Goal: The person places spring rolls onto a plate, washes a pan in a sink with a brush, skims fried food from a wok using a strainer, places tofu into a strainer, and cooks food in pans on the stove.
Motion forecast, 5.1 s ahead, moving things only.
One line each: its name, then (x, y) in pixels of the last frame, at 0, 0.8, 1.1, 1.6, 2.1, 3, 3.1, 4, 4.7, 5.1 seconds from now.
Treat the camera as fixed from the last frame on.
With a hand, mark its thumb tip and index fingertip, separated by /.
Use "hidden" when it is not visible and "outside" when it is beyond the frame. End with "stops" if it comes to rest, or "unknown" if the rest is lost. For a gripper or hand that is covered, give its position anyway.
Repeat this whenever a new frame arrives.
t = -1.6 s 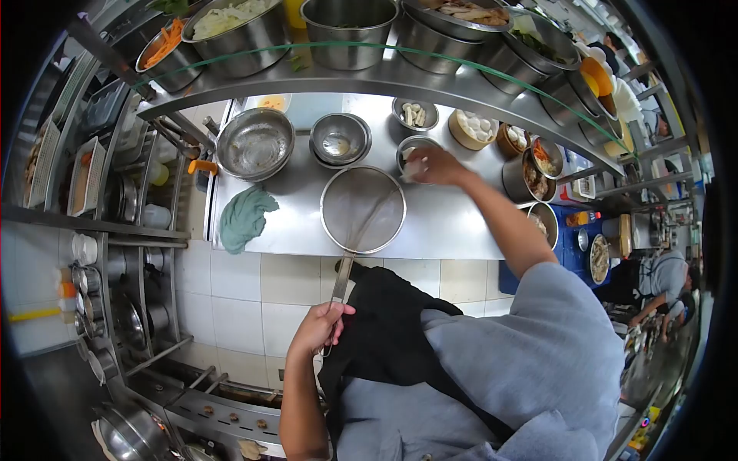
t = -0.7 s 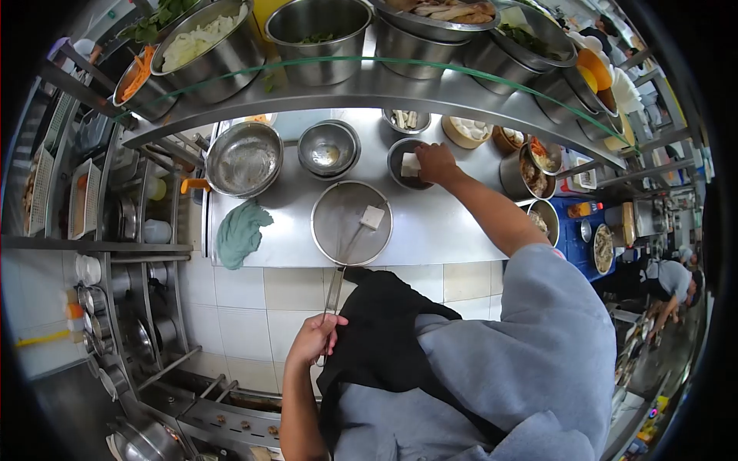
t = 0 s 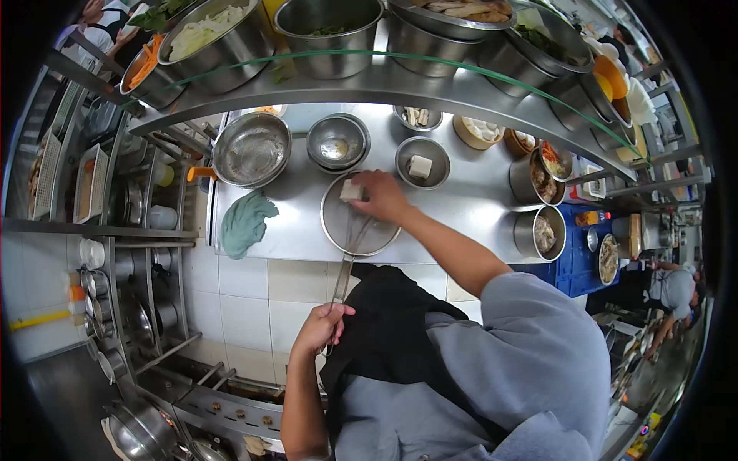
long-handled mesh strainer: (360, 216) (361, 212) (361, 212) (344, 223) (229, 307) outside outside stops
white tofu block: (377, 209) (375, 203) (373, 197) (341, 210) (196, 332) outside outside hidden hidden hidden
white tofu block: (351, 191) (355, 194) (352, 190) (323, 205) (191, 343) outside outside hidden hidden hidden
pair of white tofu blocks: (420, 167) (401, 167) (332, 210) (333, 232) (208, 347) outside outside hidden hidden hidden
beige rag: hidden hidden hidden (251, 441) (251, 441) (251, 441) (251, 441) (251, 441) outside outside
left hand: (343, 307)/(352, 315) (340, 303)/(350, 311) (341, 303)/(351, 312) (324, 318)/(333, 325) (276, 404)/(289, 397) outside outside (338, 445)/(340, 442) (321, 434)/(318, 428) (314, 443)/(316, 441)
right hand: (357, 201)/(357, 184) (402, 179)/(399, 158) (338, 224)/(330, 201) (354, 244)/(349, 222) (204, 303)/(194, 298) (263, 417)/(259, 411) (270, 408)/(267, 407) (286, 409)/(286, 402) outside outside

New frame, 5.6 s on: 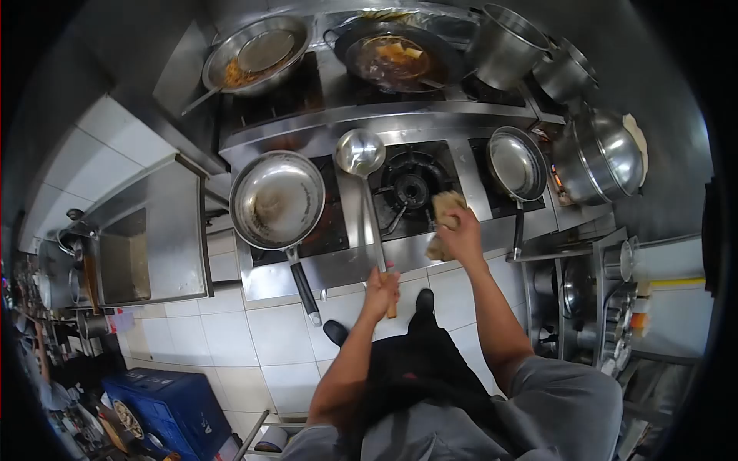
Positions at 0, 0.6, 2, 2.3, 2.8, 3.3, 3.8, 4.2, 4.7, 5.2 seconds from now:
beige rag: (445, 222) (481, 224) (476, 222) (476, 222) (476, 222) (476, 222) (476, 222) hidden hidden hidden
steel ladle with wooden grip: (360, 152) (418, 75) (362, 80) (289, 201) (217, 174) (239, 191) (204, 249) (242, 415) (351, 447) (315, 459)
left hand: (398, 276)/(390, 266) (490, 249)/(477, 234) (473, 202)/(480, 232) (346, 287)/(338, 290) (303, 355)/(272, 337) (277, 358)/(252, 335) (308, 400)/(277, 382) outside outside outside
right hand: (442, 229)/(446, 216) (488, 239)/(487, 235) (611, 290)/(612, 287) (624, 294)/(625, 296) (598, 235)/(595, 224) (287, 178)/(287, 177) (305, 281)/(309, 287) (316, 267)/(327, 267) outside outside

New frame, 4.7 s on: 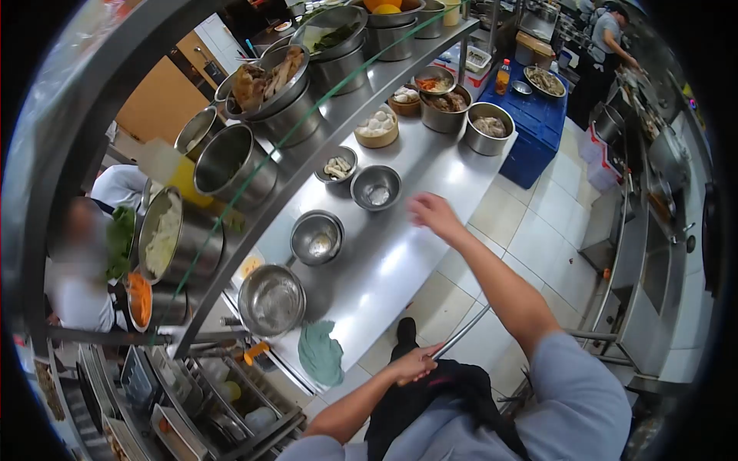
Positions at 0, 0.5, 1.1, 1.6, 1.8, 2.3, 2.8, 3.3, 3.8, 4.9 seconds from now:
steel ladle with wooden grip: (470, 324) (481, 269) (547, 320) (561, 349) (568, 348) (552, 330) (503, 302) (479, 293) (507, 299) (527, 307)
small steel bowl: (337, 165) (336, 169) (594, 314) (618, 420) (628, 426) (602, 352) (394, 251) (370, 234) stops
pale sliced mushrooms: (337, 168) (336, 170) (581, 301) (602, 411) stops
left hand: (435, 366)/(443, 345) (414, 352)/(419, 330) (474, 367)/(486, 348) (499, 382)/(509, 368) (507, 387)/(515, 370) (488, 386)/(492, 363) (441, 374)/(441, 352) (427, 362)/(424, 344) (454, 363)/(453, 345) (468, 376)/(466, 354)
right hand: (413, 204)/(410, 204) (335, 176)/(333, 175) (593, 336)/(590, 329) (608, 429)/(611, 428) (616, 435)/(618, 436) (592, 369)/(591, 367) (427, 269)/(422, 273) (509, 339)/(503, 340) (507, 389)/(505, 389) (532, 384)/(525, 386)

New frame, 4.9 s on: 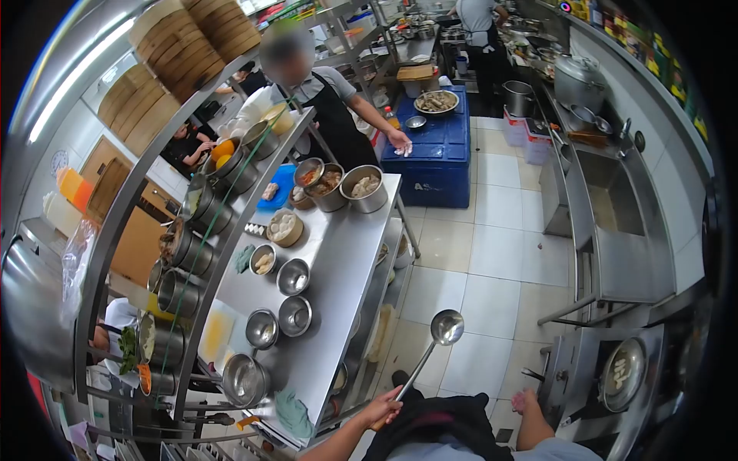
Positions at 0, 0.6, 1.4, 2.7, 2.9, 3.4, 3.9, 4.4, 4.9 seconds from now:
steel ladle with wooden grip: (446, 327) (464, 345) (473, 341) (477, 339) (476, 339) (474, 338) (474, 319) (451, 299) (463, 295)
left hand: (401, 405)/(401, 387) (408, 417)/(407, 402) (409, 413)/(408, 401) (411, 408)/(410, 393) (411, 408)/(410, 394) (409, 410)/(409, 395) (419, 405)/(418, 387) (422, 339)/(427, 331) (259, 272)/(263, 277)
right hand: (524, 386)/(518, 391) (566, 367)/(555, 372) (562, 369)/(555, 375) (562, 370)/(557, 372) (562, 369)/(557, 372) (562, 370)/(556, 374) (496, 375)/(492, 378) (447, 333)/(446, 339) (450, 325)/(450, 332)

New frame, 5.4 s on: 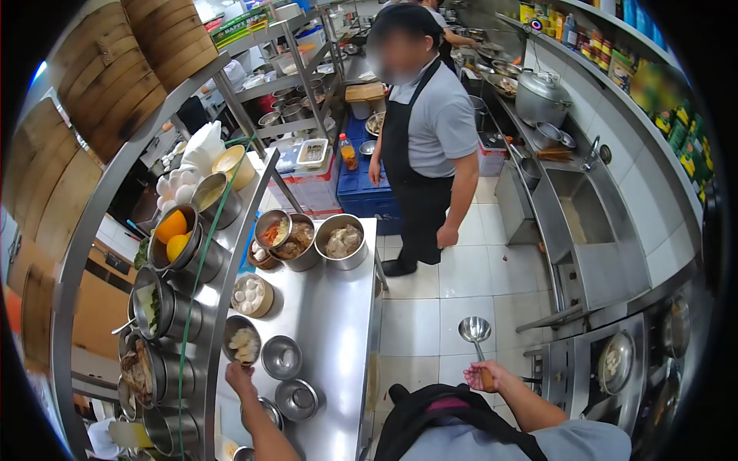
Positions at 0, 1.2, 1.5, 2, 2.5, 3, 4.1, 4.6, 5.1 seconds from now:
steel ladle with wooden grip: (474, 330) (545, 366) (626, 395) (566, 452) (626, 401) stops
small steel bowl of pale seafood pieces: (241, 341) (414, 412) (447, 420) (503, 447) outside outside (553, 451) stops
left hand: (237, 361)/(239, 362) (391, 421)/(392, 426) (423, 428)/(422, 428) (477, 455)/(476, 457) outside outside (505, 456)/(506, 453) (509, 455)/(511, 453) (511, 456)/(513, 454)
right hand: (472, 364)/(471, 370) (517, 453)/(514, 446) outside (586, 442)/(586, 436) (579, 427)/(574, 428) outside/(576, 459) outside/(566, 453) stops

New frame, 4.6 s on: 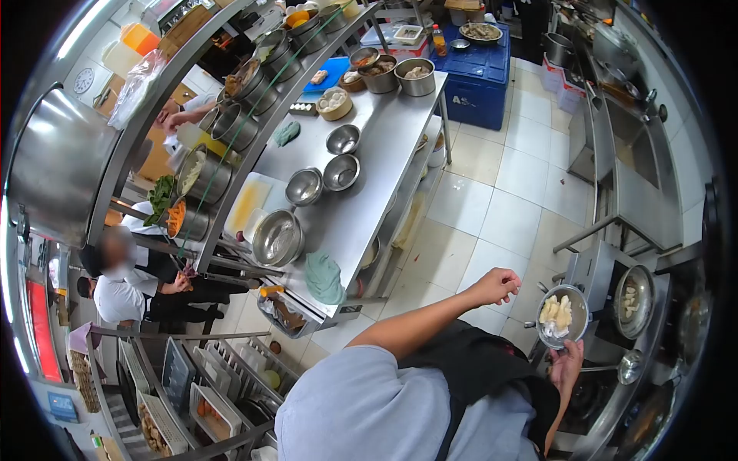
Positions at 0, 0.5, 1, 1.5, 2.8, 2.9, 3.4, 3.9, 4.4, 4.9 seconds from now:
small steel bowl of pale seafood pieces: (562, 317) (561, 321) (556, 318) (548, 315) (533, 305) (533, 304) (534, 300) (520, 277) (491, 237) (485, 226)
left hand: (516, 283)/(518, 286) (517, 290)/(519, 294) (509, 291)/(513, 294) (501, 289)/(504, 293) (488, 283)/(492, 286) (489, 282)/(492, 285) (490, 278)/(493, 281) (389, 229)/(382, 217) (369, 232)/(362, 218) unknown
right hand: (568, 341)/(573, 332) (567, 345)/(572, 337) (564, 342)/(569, 336) (554, 339)/(559, 330) (542, 327)/(546, 317) (542, 326)/(546, 316) (545, 322)/(549, 309) (529, 297)/(533, 285) (501, 249)/(505, 239) (495, 238)/(498, 228)

